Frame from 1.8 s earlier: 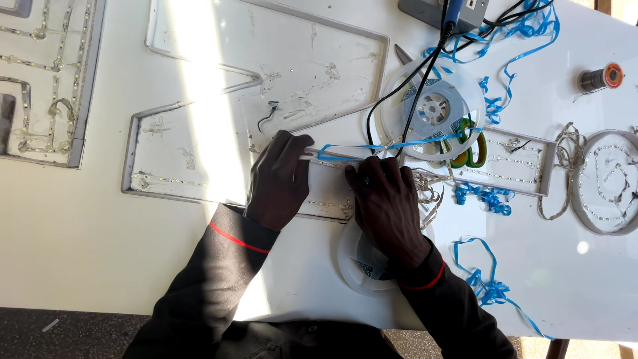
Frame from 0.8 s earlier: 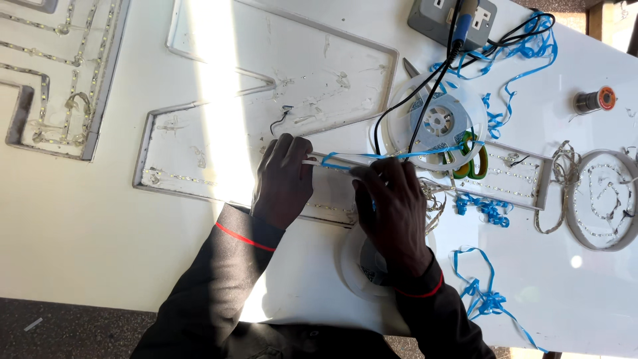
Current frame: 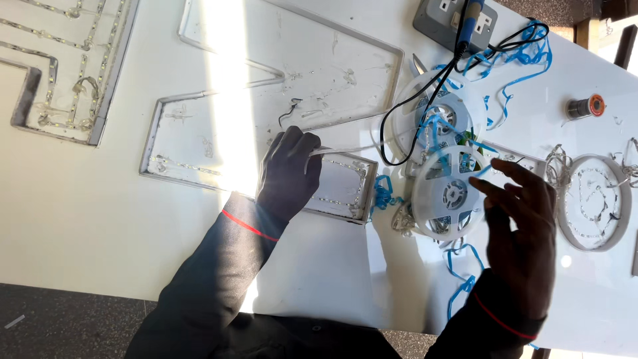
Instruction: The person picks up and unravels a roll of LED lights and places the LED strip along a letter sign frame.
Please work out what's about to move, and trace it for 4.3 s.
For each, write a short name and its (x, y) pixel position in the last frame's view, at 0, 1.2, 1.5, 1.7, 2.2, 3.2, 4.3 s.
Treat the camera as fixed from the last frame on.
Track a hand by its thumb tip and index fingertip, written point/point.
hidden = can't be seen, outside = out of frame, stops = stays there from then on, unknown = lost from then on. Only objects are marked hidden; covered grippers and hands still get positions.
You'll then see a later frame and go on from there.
white plastic LED reel: (454, 192) (414, 190) stops
white LED strip: (334, 151) (274, 139) (265, 138) (264, 140) (265, 139) (249, 135) (249, 117)
blue backing tape: (431, 125) (431, 125) (431, 125) (431, 125) (358, 161) (367, 129) (341, 128)
left hand: (312, 157)/(316, 150) (244, 135)/(250, 134) (243, 137)/(245, 130) (241, 139)/(241, 129) (240, 140)/(235, 126) (208, 134)/(212, 139) (281, 151)/(247, 97)
right hand: (491, 199)/(473, 180) (326, 186)/(295, 157) (311, 176)/(275, 147) (303, 175)/(276, 156) (294, 140)/(285, 141) (429, 122)/(425, 114) (259, 109)/(243, 109)

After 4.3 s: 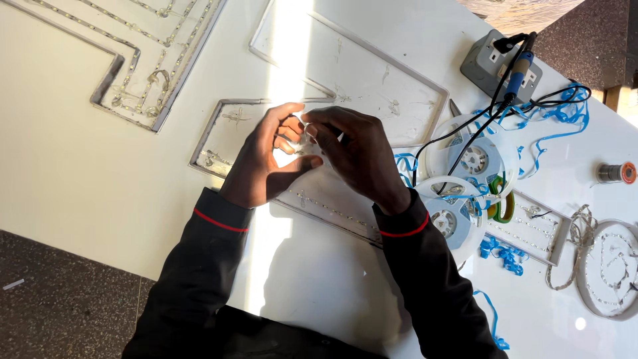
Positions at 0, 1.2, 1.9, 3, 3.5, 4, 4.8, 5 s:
white LED strip: (302, 130) (328, 133) (315, 133) (298, 140) (290, 138) (294, 133) (298, 137) (297, 138)
left hand: (323, 165)/(301, 111) (288, 158)/(289, 160) (307, 154)/(309, 137) (294, 156)/(283, 137) (274, 150)/(278, 122) (305, 160)/(294, 121) (282, 150)/(286, 143) (284, 148)/(285, 142)
right hand: (315, 124)/(300, 122) (346, 107)/(352, 111) (330, 115)/(336, 119) (306, 130)/(303, 127) (303, 119)/(301, 119) (297, 122)/(295, 119) (311, 122)/(308, 122) (308, 126)/(306, 128)

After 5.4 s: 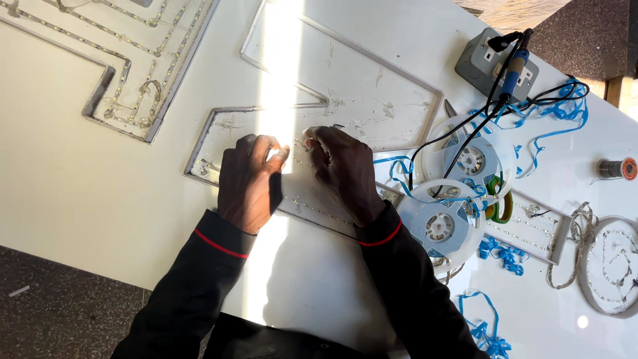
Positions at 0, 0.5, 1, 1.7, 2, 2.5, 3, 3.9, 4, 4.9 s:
white plastic LED reel: (440, 227) (440, 227) (440, 227) (440, 227) (440, 227) (440, 227) (440, 227) (453, 208) (458, 210) (510, 210)
white LED strip: (297, 146) (299, 146) (309, 146) (313, 146) (316, 145) (319, 144) (359, 141) (389, 143) (393, 146) (401, 140)
blue backing tape: (393, 161) (393, 161) (393, 161) (393, 161) (393, 161) (393, 161) (393, 161) (429, 158) (441, 158) (510, 177)
left hand: (281, 165)/(286, 157) (297, 151)/(288, 152) (288, 152)/(286, 155) (287, 149)/(285, 158) (289, 153)/(285, 159) (297, 154)/(287, 155) (347, 182)/(343, 144) (364, 179)/(377, 139) (361, 180)/(376, 140) (374, 176)/(387, 134)
right hand: (311, 141)/(306, 139) (310, 143)/(305, 128) (335, 147)/(331, 146) (346, 149)/(342, 151) (349, 145)/(346, 147) (345, 144)/(343, 142) (387, 140)/(378, 143) (417, 143)/(415, 140) (435, 153)/(433, 147) (427, 148)/(425, 128)

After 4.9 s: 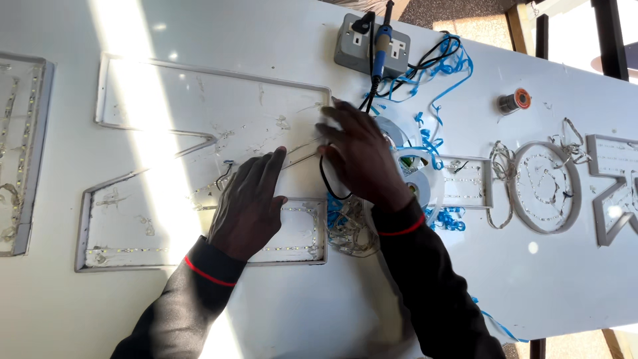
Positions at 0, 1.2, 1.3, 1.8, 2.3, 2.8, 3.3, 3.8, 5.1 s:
white plastic LED reel: (413, 186) (413, 186) (413, 186) (413, 186) (417, 193) (444, 193) (426, 220) (432, 184) (388, 300)
white LED strip: (301, 148) (308, 142) (309, 142) (326, 137) (341, 149) (341, 142) (317, 160) (287, 155) (279, 175)
blue backing tape: (409, 151) (409, 151) (408, 154) (406, 169) (405, 184) (366, 185) (342, 190) (345, 193) (352, 318)
left hand: (286, 194)/(282, 149) (324, 201)/(310, 150) (326, 196)/(310, 145) (320, 136)/(319, 134) (319, 133)/(318, 138) (318, 181)/(313, 110) (288, 175)/(298, 171) (241, 169)/(248, 129) (366, 327)/(370, 271)
right hand: (325, 149)/(317, 131) (320, 134)/(324, 129) (325, 132)/(327, 126) (336, 140)/(333, 129) (423, 202)/(426, 197) (358, 195)/(364, 207) (381, 214)/(378, 207) (438, 241)/(431, 214) (363, 308)/(359, 295)

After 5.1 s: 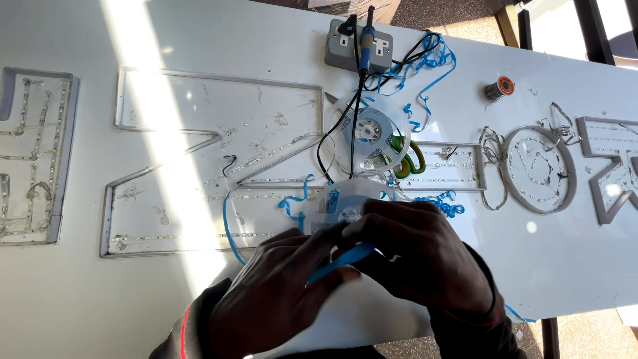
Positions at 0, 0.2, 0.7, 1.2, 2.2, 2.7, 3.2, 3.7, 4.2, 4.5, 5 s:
white plastic LED reel: (351, 209) (340, 228) (350, 210) (354, 207) (348, 177) (341, 211) (335, 179) (326, 195) (377, 184) (344, 193) (358, 188)
white LED strip: (274, 154) (275, 152) (138, 251) (280, 170) (249, 176) (274, 204) (244, 178) (278, 193) (232, 144) (295, 196) (272, 178)
blue backing tape: (339, 261) (314, 286) (238, 219) (205, 169) (183, 176) (151, 195) stops
left hand: (355, 276)/(356, 227) (266, 331)/(297, 303) (14, 192)/(91, 208) (321, 219)/(308, 145) (168, 155)/(177, 157) (287, 215)/(278, 218) (236, 188)/(248, 190) (286, 203)/(268, 204) (153, 142)/(94, 74) (304, 201)/(276, 205) (257, 190)/(228, 122)
right hand: (348, 252)/(346, 245) (364, 277)/(356, 254) (359, 245)/(363, 225) (309, 211)/(298, 195) (369, 186)/(391, 157) (353, 216)/(365, 191) (350, 196)/(368, 165) (333, 205)/(333, 164) (388, 194)/(388, 156) (360, 195)/(355, 169) (378, 189)/(366, 171)

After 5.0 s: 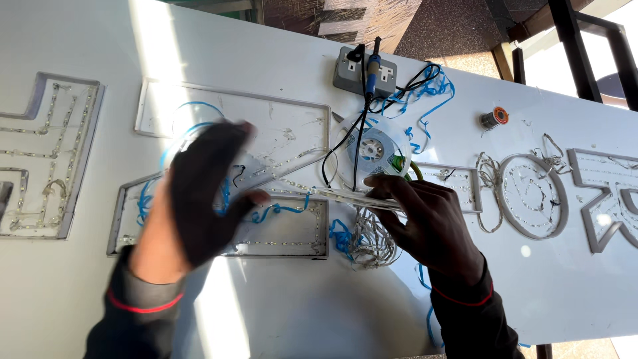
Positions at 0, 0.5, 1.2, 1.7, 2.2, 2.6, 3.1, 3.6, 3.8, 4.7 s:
white plastic LED reel: (361, 200) (356, 214) (302, 158) (158, 142) (144, 142) stops
white LED strip: (284, 184) (283, 209) (125, 187) (315, 153) (317, 154) (321, 149) (320, 147) (317, 143) (315, 141) (311, 137)
blue backing tape: (159, 189) (159, 189) (159, 189) (159, 189) (159, 189) (159, 189) (159, 189) (321, 128) (317, 124) (299, 123)
left hand: (269, 195)/(248, 131) (239, 209)/(258, 191) (283, 166)/(275, 115) (134, 126)/(86, 76) (302, 156)/(297, 150) (307, 154)/(298, 147) (316, 149)/(318, 145) (311, 152)/(313, 144) (313, 150)/(317, 142) (304, 151)/(312, 152)
right hand: (380, 202)/(370, 185) (378, 217)/(375, 203) (305, 166)/(311, 145) (333, 167)/(341, 154) (340, 158)/(339, 153) (340, 137)/(335, 137) (330, 133)/(331, 134) (319, 130)/(324, 128) (316, 131)/(323, 127) (319, 115)/(320, 117)

